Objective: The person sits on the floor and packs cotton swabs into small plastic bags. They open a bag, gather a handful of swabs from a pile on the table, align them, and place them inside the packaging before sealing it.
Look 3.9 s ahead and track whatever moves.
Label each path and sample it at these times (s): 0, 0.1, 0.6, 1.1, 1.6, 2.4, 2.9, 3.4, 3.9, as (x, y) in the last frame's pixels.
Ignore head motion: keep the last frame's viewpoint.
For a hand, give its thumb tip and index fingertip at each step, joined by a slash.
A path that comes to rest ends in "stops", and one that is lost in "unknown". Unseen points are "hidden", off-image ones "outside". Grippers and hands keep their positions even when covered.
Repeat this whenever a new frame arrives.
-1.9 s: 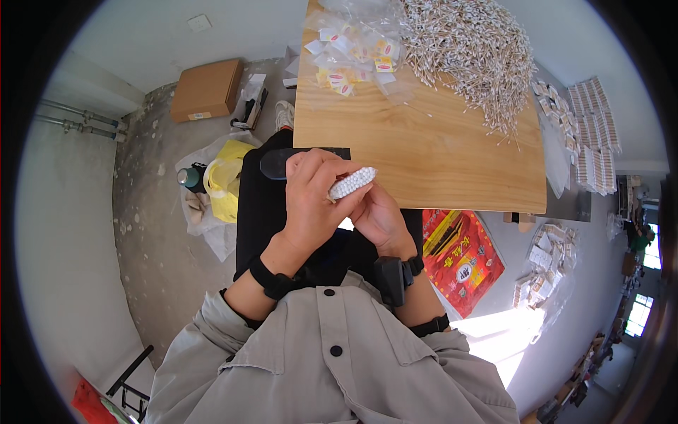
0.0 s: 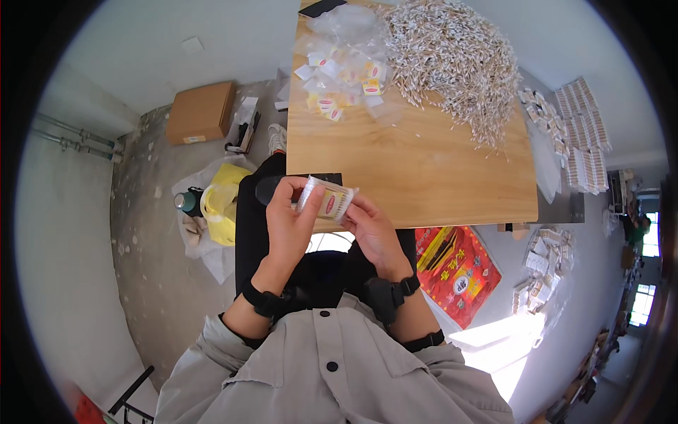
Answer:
filled packet of cotton swabs: (326, 199) (341, 198) (348, 214) (347, 210) (349, 206) (353, 206) (346, 202) stops
left hand: (321, 190)/(313, 189) (329, 198)/(320, 196) (346, 233)/(340, 217) (349, 226)/(343, 214) (342, 208)/(343, 199) (340, 208)/(339, 203) (339, 208)/(337, 194) (338, 216)/(341, 201) (341, 209)/(341, 199)
right hand: (350, 203)/(341, 197) (365, 196)/(358, 190) (359, 203)/(360, 196) (361, 206)/(361, 199) (360, 204)/(359, 197) (369, 204)/(369, 199) (363, 202)/(363, 196) (354, 211)/(353, 198) (354, 205)/(353, 196)

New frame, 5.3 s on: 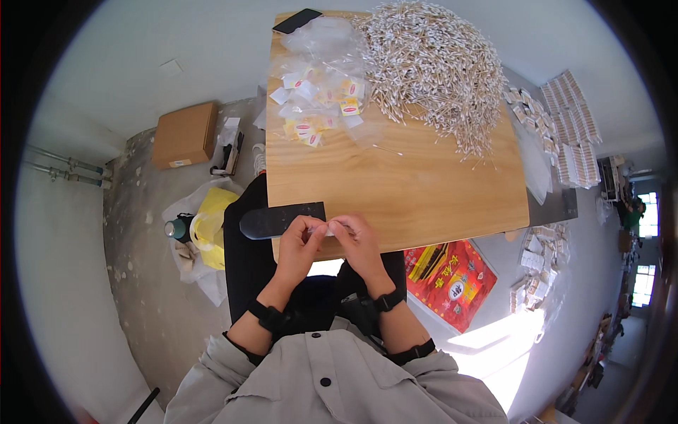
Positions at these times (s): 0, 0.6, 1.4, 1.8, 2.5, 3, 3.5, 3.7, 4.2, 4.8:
filled packet of cotton swabs: (328, 230) (328, 232) (330, 232) (336, 228) (335, 229) (335, 226) (334, 230) (340, 233) (341, 222) (347, 250)
left hand: (325, 227)/(323, 228) (324, 227)/(322, 226) (331, 233)/(329, 230) (334, 232)/(333, 223) (335, 227)/(329, 226) (331, 220)/(325, 219) (336, 225)/(328, 226) (330, 224)/(327, 225) (303, 217)/(310, 221) (357, 260)/(345, 243)
right hand: (332, 225)/(331, 222) (334, 230)/(332, 225) (340, 230)/(338, 225) (345, 228)/(343, 224) (342, 225)/(345, 223) (346, 216)/(338, 222) (348, 217)/(337, 226) (351, 220)/(340, 226) (360, 209)/(341, 213) (342, 234)/(326, 226)

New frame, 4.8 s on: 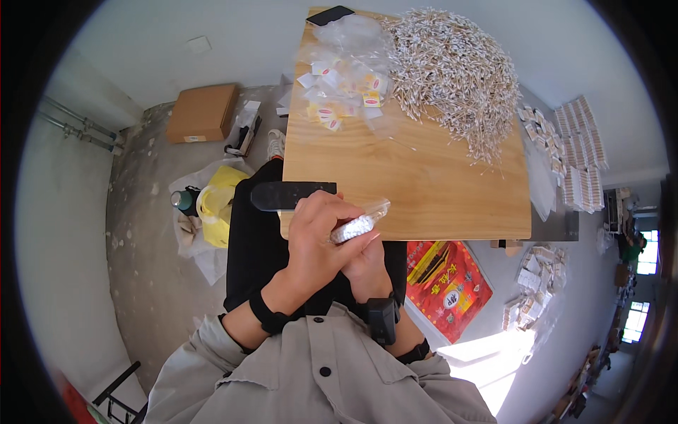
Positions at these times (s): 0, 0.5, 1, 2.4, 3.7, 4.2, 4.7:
filled packet of cotton swabs: (359, 224) (364, 228) (369, 229) (353, 247) hidden hidden hidden
small clear plastic bag: hidden hidden hidden (379, 136) (379, 116) (360, 126) (315, 186)
left hand: (369, 233)/(360, 212) (376, 236)/(367, 218) (377, 238)/(368, 222) (347, 236)/(344, 212) (324, 220)/(322, 209) (331, 205)/(334, 203) (313, 206)/(322, 210)
right hand: (355, 210)/(340, 201) (357, 212)/(341, 203) (356, 209)/(337, 201) (360, 247)/(350, 240) (378, 137)/(385, 125) (368, 154)/(371, 150) (325, 208)/(328, 204)

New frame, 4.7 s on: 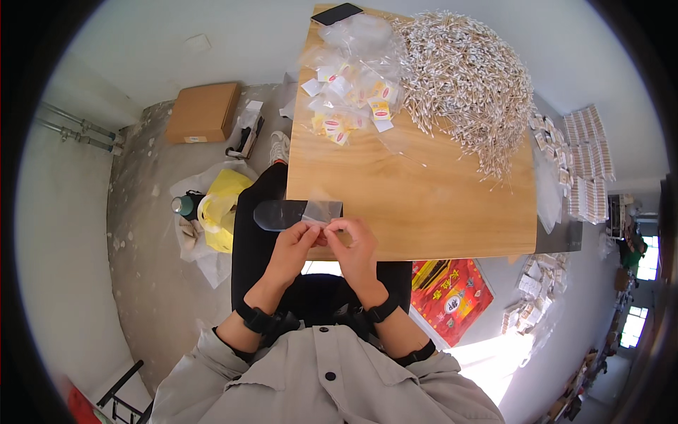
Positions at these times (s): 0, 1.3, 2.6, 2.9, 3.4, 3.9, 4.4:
small clear plastic bag: (321, 216) (297, 244) (272, 214) (283, 212) stops
left hand: (318, 227)/(326, 230) (307, 260)/(303, 224) (273, 235)/(279, 196) (300, 245)/(299, 195) (402, 200)/(398, 153) (353, 182)/(347, 142) (400, 157)/(399, 127)
right hand: (330, 231)/(333, 228) (312, 241)/(311, 231) (338, 232)/(335, 224) (390, 200)/(398, 186) (420, 173)/(422, 170) (419, 137)/(432, 131) (441, 148)/(445, 144)

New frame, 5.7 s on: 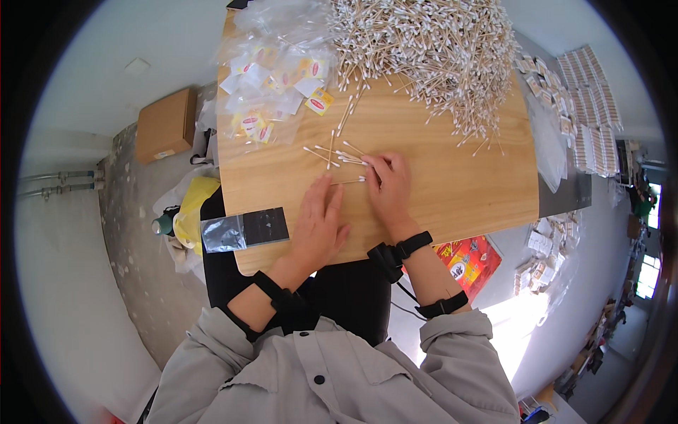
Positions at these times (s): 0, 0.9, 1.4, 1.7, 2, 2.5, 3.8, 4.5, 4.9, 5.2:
small bunch of cotton swabs: (342, 157) (352, 179) (352, 185) (350, 186) (357, 189) (358, 192) hidden (346, 198) (345, 194) (338, 193)
left hand: (348, 226)/(340, 183) (347, 201)/(331, 155) (370, 221)/(351, 171) (366, 227)/(355, 179) (368, 225)/(345, 170) (370, 228)/(356, 172) unknown
right hand: (369, 168)/(365, 159) (372, 182)/(372, 163) (381, 183)/(380, 177) (368, 164)/(365, 158) (394, 169)/(390, 161) (388, 189)/(382, 171) (385, 195)/(385, 183) (397, 184)/(386, 165) (395, 181)/(387, 161) (372, 176)/(365, 156)

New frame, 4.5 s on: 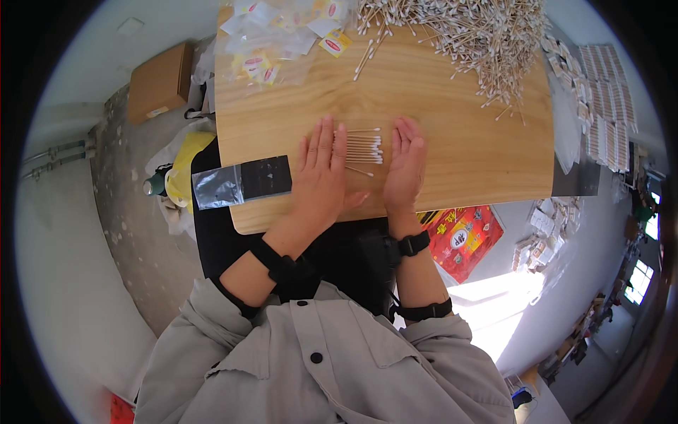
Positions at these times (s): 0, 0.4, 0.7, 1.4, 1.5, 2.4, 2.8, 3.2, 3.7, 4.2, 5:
small clear plastic bag: (218, 187) (218, 187) (218, 187) (218, 187) (218, 187) (218, 187) (212, 183) (219, 177) (214, 176) (216, 175) (240, 181)
small bunch of cotton swabs: (358, 148) (357, 144) (350, 143) (329, 151) (310, 160) (276, 173) (273, 174) (273, 172) (270, 172) (257, 173) (248, 179)
left hand: (361, 187)/(339, 124) (359, 173)/(319, 117) (354, 180)/(320, 121) (340, 185)/(322, 134) (318, 188)/(303, 143) (307, 211)/(269, 158) (266, 205)/(246, 178) (252, 184)/(238, 183) (243, 180)/(237, 179) (243, 180)/(235, 175) (200, 176)/(216, 173)
right hand: (417, 137)/(405, 117) (416, 134)/(406, 113) (391, 126)/(382, 105) (357, 132)/(349, 111) (332, 142)/(326, 122) (290, 138)/(290, 115) (286, 139)/(283, 118) (286, 138)/(282, 117) (282, 139)/(278, 118) (265, 142)/(261, 119) (294, 110)/(302, 83)

